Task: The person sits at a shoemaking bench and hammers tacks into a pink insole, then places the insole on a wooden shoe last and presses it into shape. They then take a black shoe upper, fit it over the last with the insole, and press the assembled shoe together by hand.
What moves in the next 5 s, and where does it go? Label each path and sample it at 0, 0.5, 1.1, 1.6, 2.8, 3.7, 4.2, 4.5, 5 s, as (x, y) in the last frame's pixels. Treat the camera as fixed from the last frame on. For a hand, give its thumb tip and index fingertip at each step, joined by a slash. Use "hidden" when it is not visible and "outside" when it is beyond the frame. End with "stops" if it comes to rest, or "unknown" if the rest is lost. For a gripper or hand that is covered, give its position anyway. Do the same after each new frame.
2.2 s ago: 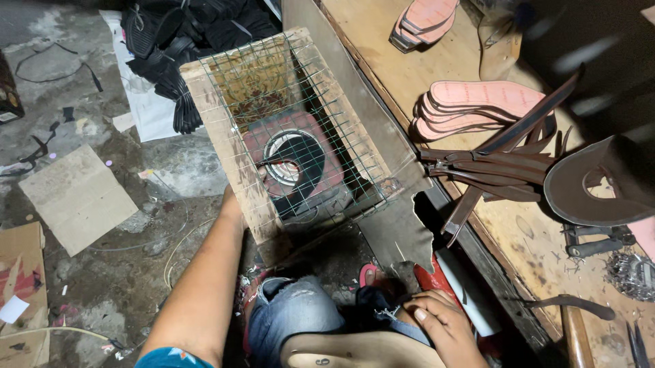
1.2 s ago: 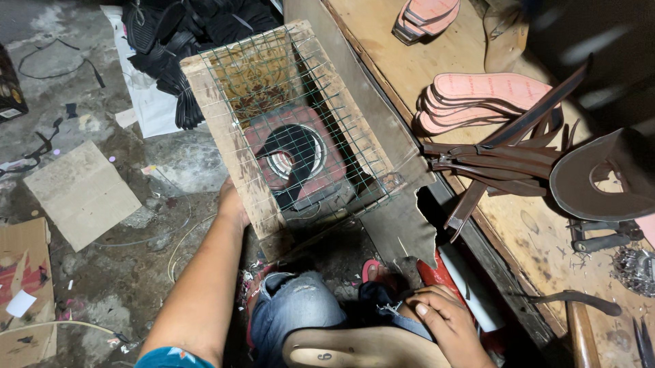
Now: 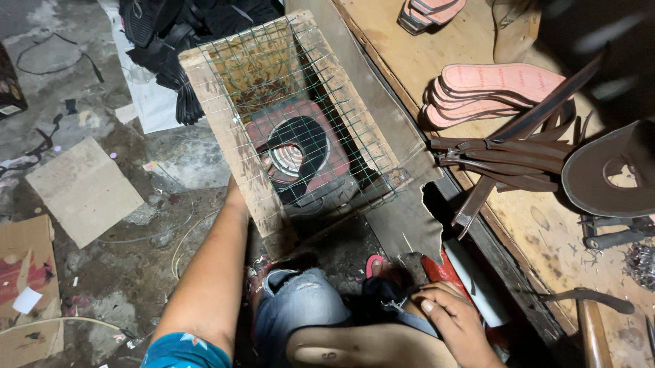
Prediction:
black shoe upper: (305, 148) (194, 210) outside (354, 338) (347, 345) (302, 316) outside outside outside
wooden shoe last with pink insole: (368, 349) (368, 349) (368, 349) (368, 349) (368, 349) (368, 349) (368, 349) (368, 349) (354, 361)
left hand: (276, 151)/(269, 141) (163, 229)/(181, 218) outside/(278, 366) outside outside outside/(231, 366) outside/(279, 340) outside/(267, 330) outside/(281, 334)
right hand: (425, 304)/(417, 300) (428, 300)/(420, 294) (432, 348)/(427, 319) outside (472, 357)/(472, 350) (534, 338)/(514, 310) outside outside outside

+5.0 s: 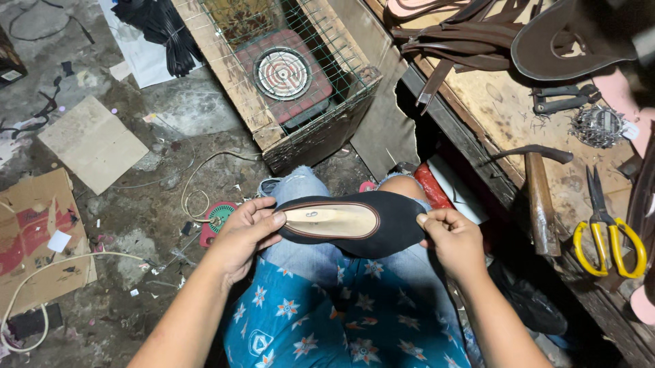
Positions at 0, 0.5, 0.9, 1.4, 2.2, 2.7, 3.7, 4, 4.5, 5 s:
black shoe upper: (363, 225) (393, 226) (393, 223) (393, 222) (392, 231) (379, 224) (306, 183) (307, 193) (308, 197) (267, 180)
wooden shoe last with pink insole: (340, 220) (374, 226) (374, 218) (373, 212) (445, 346) outside (298, 192) (295, 200) (288, 205) (278, 236)
left hand: (280, 215)/(278, 202) (307, 212)/(315, 206) (311, 216)/(315, 208) (306, 209)/(316, 206) (403, 212)/(400, 182) (398, 176)/(391, 173) (255, 125)/(270, 126) (264, 138)/(280, 138) (265, 147)/(283, 145) (259, 162)/(240, 154)
right hand: (423, 219)/(423, 221) (455, 215)/(455, 217) (454, 214)/(454, 216) (454, 216)/(453, 217) (414, 148)/(416, 147) (389, 152)/(390, 146) (360, 232)/(356, 231) (354, 242)/(355, 240) (358, 243)/(361, 242) (325, 217)/(321, 172)

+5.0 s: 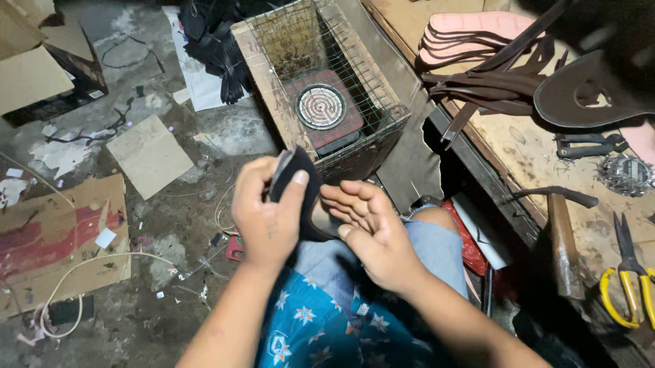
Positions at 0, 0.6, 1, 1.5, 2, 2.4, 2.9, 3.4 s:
black shoe upper: (302, 192) (379, 210) (376, 206) (343, 189) (308, 176) (317, 175) (319, 177) (330, 191)
wooden shoe last with pink insole: (319, 215) (368, 214) (365, 210) (336, 191) (306, 181) (315, 177) (317, 181) (326, 197)
black pliers: (589, 145) (589, 145) (589, 145) (589, 145) (589, 145) (589, 145) (571, 144) (640, 169)
left hand: (298, 177)/(283, 168) (363, 224)/(356, 186) (378, 200)/(373, 172) (339, 171)/(341, 147) (301, 149)/(304, 127) (309, 142)/(312, 122) (313, 149)/(313, 128) (327, 181)/(330, 152)
right hand: (349, 232)/(349, 191) (392, 203)/(409, 168) (388, 161)/(383, 155) (426, 170)/(429, 153) outside (601, 213)/(610, 205) (576, 156)/(574, 136) (636, 173)/(645, 159)

